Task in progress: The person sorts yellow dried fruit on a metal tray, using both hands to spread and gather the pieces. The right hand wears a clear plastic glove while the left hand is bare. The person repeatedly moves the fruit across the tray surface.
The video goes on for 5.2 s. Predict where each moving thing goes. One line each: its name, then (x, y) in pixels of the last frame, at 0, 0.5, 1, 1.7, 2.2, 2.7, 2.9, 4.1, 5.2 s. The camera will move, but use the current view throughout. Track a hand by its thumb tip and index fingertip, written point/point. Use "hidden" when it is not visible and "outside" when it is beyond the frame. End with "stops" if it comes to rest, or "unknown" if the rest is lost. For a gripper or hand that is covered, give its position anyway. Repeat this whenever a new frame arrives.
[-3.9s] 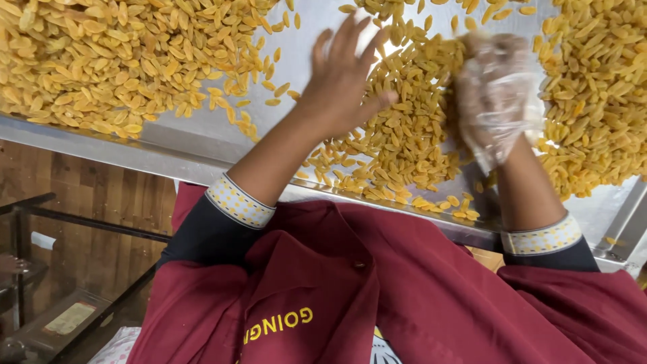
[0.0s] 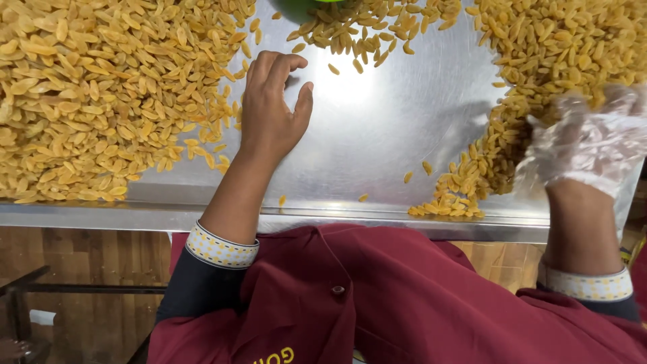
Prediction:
batch of yellow raisins: (500, 147) (523, 149) (523, 149) hidden hidden hidden hidden hidden hidden
handful of yellow raisins: hidden hidden hidden hidden hidden hidden hidden (209, 72) (357, 117)
left hand: (305, 86)/(306, 67) (302, 76)/(308, 72) (298, 74)/(302, 66) (304, 80)/(301, 58) (306, 80)/(301, 54) (307, 79)/(304, 56) (312, 87)/(310, 66) (245, 69)/(213, 41) (339, 159)/(344, 94)
right hand: (537, 118)/(548, 110) (452, 183)/(430, 180) (374, 129)/(380, 99) (465, 65)/outside (560, 97)/(530, 76) (389, 204)/(393, 201) (492, 123)/(508, 123) (385, 146)/(377, 84) (352, 155)/(355, 110)

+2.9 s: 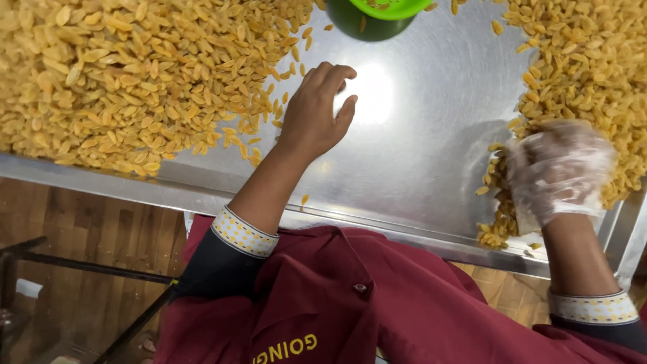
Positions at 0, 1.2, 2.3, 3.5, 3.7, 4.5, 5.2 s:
handful of yellow raisins: hidden (252, 72) (387, 132) (412, 138) (421, 141) (401, 143) (374, 130)
left hand: (351, 99)/(353, 79) (288, 73)/(263, 44) (366, 169)/(381, 109) (314, 81)/(312, 71) (323, 89)/(325, 72) (378, 166)/(393, 125) unknown
right hand: (510, 154)/(525, 157) (409, 162)/(409, 104) (379, 167)/(386, 126) (416, 116)/(415, 113) (474, 137)/(469, 86) (391, 170)/(403, 119) (372, 170)/(379, 98)

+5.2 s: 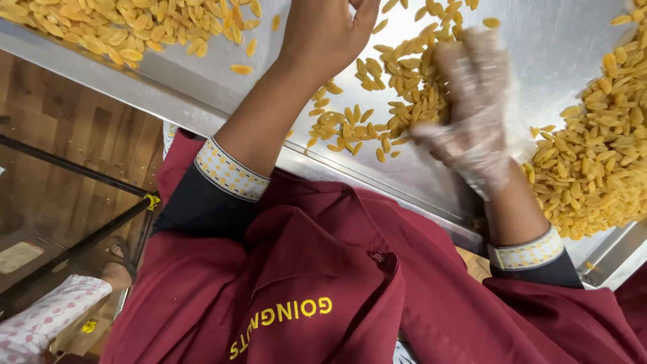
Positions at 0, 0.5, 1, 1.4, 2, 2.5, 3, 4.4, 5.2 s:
handful of yellow raisins: (423, 86) (485, 103) (458, 114) (438, 112) (435, 93) (402, 116) (453, 112) (433, 90) (465, 89)
right hand: (408, 131)/(445, 46) (555, 60)/(551, 57) (517, 112)/(533, 79) (438, 127)/(450, 86) (511, 62)/(539, 25) (410, 121)/(405, 121) (558, 57)/(564, 48) (473, 97)/(473, 54) (458, 104)/(481, 70)

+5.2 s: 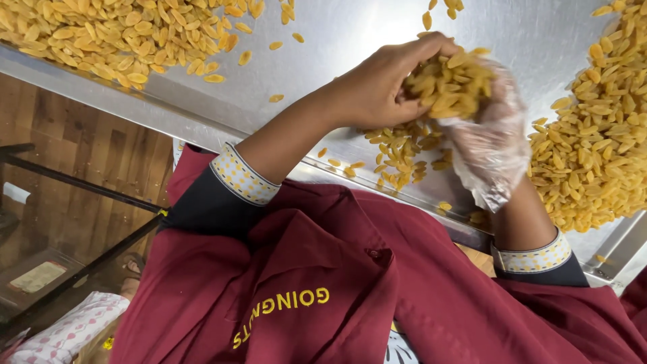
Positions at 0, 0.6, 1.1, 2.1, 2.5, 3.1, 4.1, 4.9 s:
handful of yellow raisins: (448, 88) (406, 100) (461, 90) (431, 105) (454, 89) (399, 106) (437, 96) (442, 85)
left hand: (424, 103)/(451, 65) outside/(357, 3) outside/(345, 9) (392, 144)/(425, 70) (409, 86)/(466, 64) (365, 15)/outside (387, 94)/(380, 23) (418, 86)/(457, 52)
right hand: (441, 103)/(460, 69) (383, 147)/(404, 63) (446, 81)/(450, 83) (424, 147)/(449, 94) (516, 107)/(533, 66) (372, 151)/(376, 82) (479, 123)/(492, 113) (514, 86)/(553, 54)

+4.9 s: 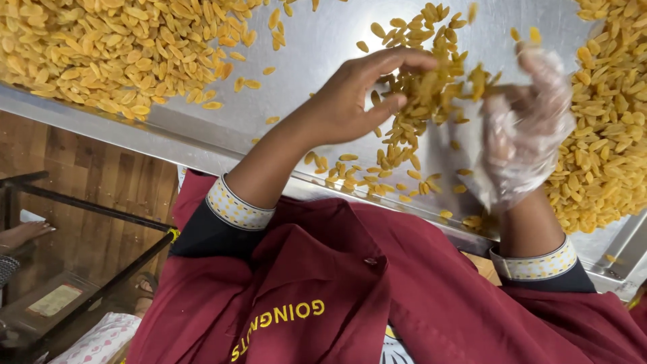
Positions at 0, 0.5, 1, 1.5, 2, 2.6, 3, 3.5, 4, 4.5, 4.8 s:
handful of yellow raisins: (425, 96) (399, 111) (446, 112) (426, 105) (401, 106) (415, 125) (415, 125) (409, 120) (473, 101) (436, 100) (420, 115)
left hand: (402, 99)/(434, 65) (361, 52)/(368, 29) (363, 72)/(369, 41) (368, 75)/(374, 44) (379, 119)/(395, 73) (374, 61)/(377, 62) (376, 47)/(379, 51) (375, 59)/(382, 53) (389, 86)/(388, 58) (378, 141)/(391, 66) (396, 127)/(427, 90)
right hand: (495, 93)/(525, 61) (376, 142)/(379, 106) (548, 93)/(531, 53) (469, 80)/(505, 38) (375, 156)/(395, 94) (458, 102)/(473, 97) (463, 92)/(480, 61) (389, 152)/(397, 116) (523, 72)/(521, 62) (451, 117)/(475, 80) (403, 116)/(416, 97)

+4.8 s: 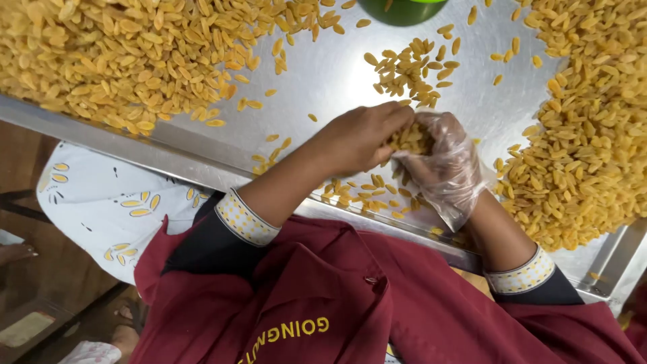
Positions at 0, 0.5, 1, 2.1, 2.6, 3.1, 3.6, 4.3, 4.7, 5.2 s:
handful of yellow raisins: (409, 138) (409, 112) (408, 119) (397, 152) (391, 156) (398, 126) (420, 143) (419, 131) (391, 174) (393, 130)
left hand: (388, 149)/(416, 116) (396, 122)/(411, 101) (301, 86)/(303, 67) (356, 202)/(364, 129) (383, 186)/(391, 135) (325, 89)/(339, 79) (326, 98)/(335, 92) (344, 153)/(318, 80) (380, 204)/(389, 153) (338, 115)/(358, 84)
right hand: (393, 137)/(405, 120) (416, 121)/(431, 90) (352, 190)/(338, 157) (439, 157)/(453, 147) (382, 184)/(394, 151) (439, 99)/(453, 70) (406, 130)/(400, 125) (442, 158)/(460, 134) (394, 198)/(393, 172) (471, 111)/(472, 95)

